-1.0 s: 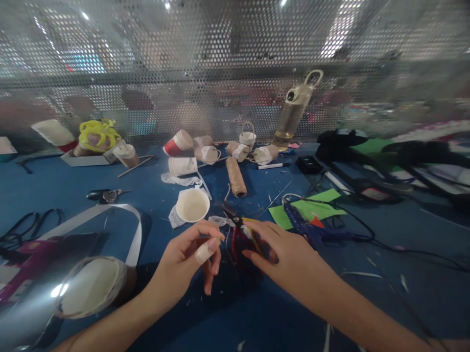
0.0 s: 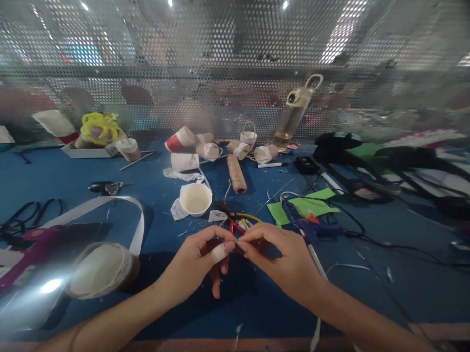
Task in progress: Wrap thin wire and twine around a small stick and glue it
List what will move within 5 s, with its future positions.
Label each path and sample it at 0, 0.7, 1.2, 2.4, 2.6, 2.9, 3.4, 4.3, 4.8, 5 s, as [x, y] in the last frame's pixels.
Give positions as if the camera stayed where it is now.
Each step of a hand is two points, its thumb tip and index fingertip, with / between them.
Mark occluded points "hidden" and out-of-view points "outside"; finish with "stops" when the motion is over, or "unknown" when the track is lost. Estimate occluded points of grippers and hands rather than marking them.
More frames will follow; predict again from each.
blue hot glue gun: [303, 225] [303, 225] [303, 225] [313, 253] [298, 260] [295, 258] [270, 229] [268, 232] [274, 234] [273, 233]
short piece of twine: [236, 242] [236, 241] [240, 249] [222, 233] [222, 232] [225, 235] [237, 254] [241, 257] [242, 251] [242, 248]
left hand: [234, 242]/[234, 246] [231, 237]/[234, 241] [235, 247]/[237, 251] [221, 233]/[221, 236] [219, 230]/[220, 234] [221, 235]/[224, 239] [221, 255]/[235, 252] [227, 260]/[239, 257] [221, 256]/[242, 250] [223, 254]/[242, 249]
right hand: [244, 242]/[242, 248] [248, 242]/[245, 248] [319, 231]/[301, 214] [283, 244]/[293, 252] [273, 252]/[282, 257] [271, 251]/[281, 256] [238, 254]/[238, 255] [241, 255]/[253, 257] [241, 246]/[250, 254] [241, 245]/[251, 252]

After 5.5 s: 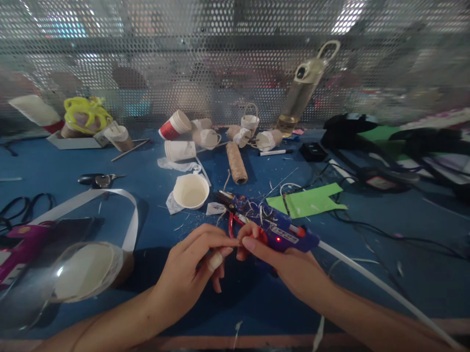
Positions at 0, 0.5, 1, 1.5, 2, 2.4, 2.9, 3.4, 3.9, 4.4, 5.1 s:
blue hot glue gun: [276, 230] [276, 230] [295, 242] [289, 257] [289, 255] [283, 250] [293, 253] [292, 258] [284, 252] stops
short piece of twine: [237, 244] [237, 245] [214, 222] stops
left hand: [223, 250]/[240, 248] [224, 248]/[239, 245] [206, 224]/[212, 222] stops
right hand: [241, 239]/[249, 251] [238, 240]/[254, 250] [261, 236]/[275, 246] [264, 250]/[280, 259] stops

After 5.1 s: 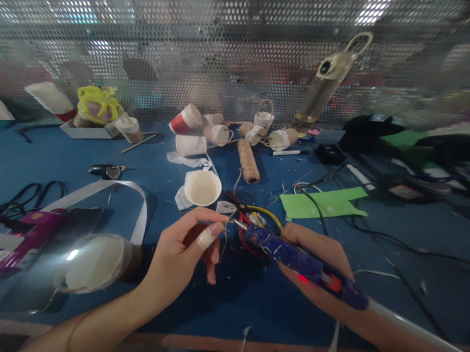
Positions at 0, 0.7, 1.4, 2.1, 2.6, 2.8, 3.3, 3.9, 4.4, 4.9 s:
blue hot glue gun: [303, 262] [304, 260] [305, 260] [304, 265] [313, 267] [311, 258] [303, 258] [322, 262] [346, 221] [332, 225]
short piece of twine: [227, 224] [227, 223] [226, 223] [226, 222] [226, 222] [227, 222] [226, 221] [226, 219] [231, 226] [234, 231]
left hand: [218, 223]/[224, 224] [220, 224]/[225, 225] [219, 224]/[226, 224] [218, 223]/[224, 223] [219, 223]/[224, 222] [220, 222]/[224, 224] [220, 222]/[224, 223] [220, 221]/[224, 220] [228, 225]/[231, 231] [231, 230]/[235, 238]
right hand: [280, 255]/[296, 265] [281, 254]/[297, 264] [280, 253]/[296, 264] [280, 253]/[293, 264] [281, 256]/[296, 265] [284, 249]/[295, 259] [281, 253]/[293, 263] [286, 248]/[301, 264] [302, 213]/[320, 253] [285, 220]/[302, 241]

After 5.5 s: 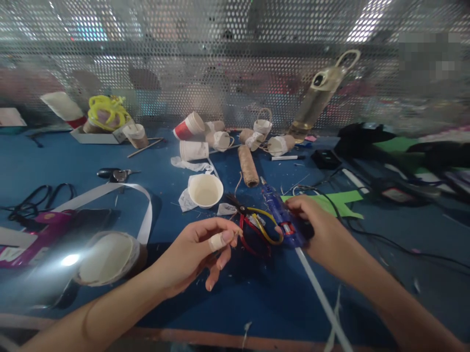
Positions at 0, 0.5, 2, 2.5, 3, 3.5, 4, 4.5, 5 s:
blue hot glue gun: [285, 219] [306, 223] stops
short piece of twine: [238, 234] [242, 242] [250, 259] [250, 259] [251, 259] [251, 259] [251, 260] [254, 259] [255, 262]
left hand: [235, 231]/[237, 241] [238, 238]/[243, 244] [246, 255]/[250, 263] [250, 254]/[250, 263] [249, 258]/[250, 263] [249, 259]/[247, 260] [251, 262]/[246, 268] [250, 259]/[250, 272] [254, 266]/[248, 279]
right hand: [286, 232]/[283, 218] [323, 229]/[309, 220] [258, 257]/[254, 257] [256, 260]/[253, 260] [251, 264]/[253, 258] [250, 260]/[255, 256] [252, 263]/[253, 261] [258, 261]/[261, 260] [259, 262]/[261, 263]

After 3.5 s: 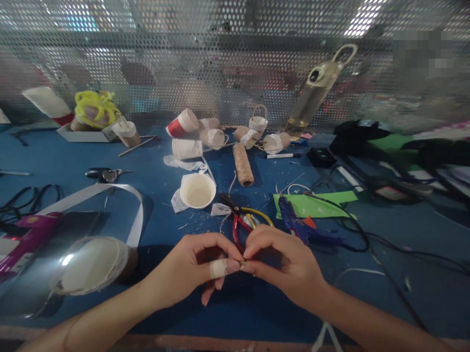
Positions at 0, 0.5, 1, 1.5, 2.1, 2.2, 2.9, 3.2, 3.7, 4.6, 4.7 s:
left hand: [240, 263]/[238, 263] [241, 266]/[236, 272] [241, 263]/[241, 276] [244, 271]/[238, 283] [243, 271]/[237, 285] [242, 272]/[237, 283] [242, 268]/[233, 280] [240, 264]/[234, 278] [229, 264]/[235, 264] [237, 272]/[242, 276] [240, 275]/[248, 293]
right hand: [241, 264]/[246, 260] [243, 267]/[244, 266] [249, 265]/[251, 265] [250, 267]/[251, 268] [250, 269]/[252, 269] [249, 268]/[251, 268] [255, 263]/[254, 263] [252, 261]/[256, 265] [246, 256]/[250, 261] [254, 265]/[251, 267] [256, 269]/[253, 271]

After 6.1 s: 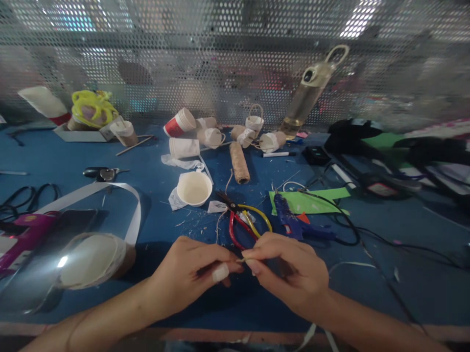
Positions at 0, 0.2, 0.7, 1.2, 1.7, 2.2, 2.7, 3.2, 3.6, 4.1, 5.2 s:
short piece of twine: [241, 260] [238, 257] [242, 271] [236, 253] [240, 262] [237, 254] [235, 249] [230, 239] [232, 244] [229, 241] [232, 247]
left hand: [236, 264]/[240, 272] [225, 266]/[235, 259] [239, 276]/[240, 289] [221, 262]/[231, 255] [236, 268]/[238, 284] [231, 260]/[234, 263] [217, 256]/[229, 250] [221, 244]/[229, 245] [232, 250]/[229, 257] [230, 242]/[227, 254] [233, 252]/[227, 263]
right hand: [253, 258]/[246, 263] [249, 256]/[243, 261] [251, 268]/[241, 271] [246, 253]/[239, 255] [249, 260]/[240, 262] [245, 252]/[237, 252] [246, 249]/[238, 252] [252, 251]/[249, 263] [260, 248]/[263, 275] [238, 270]/[241, 275] [251, 251]/[252, 258]

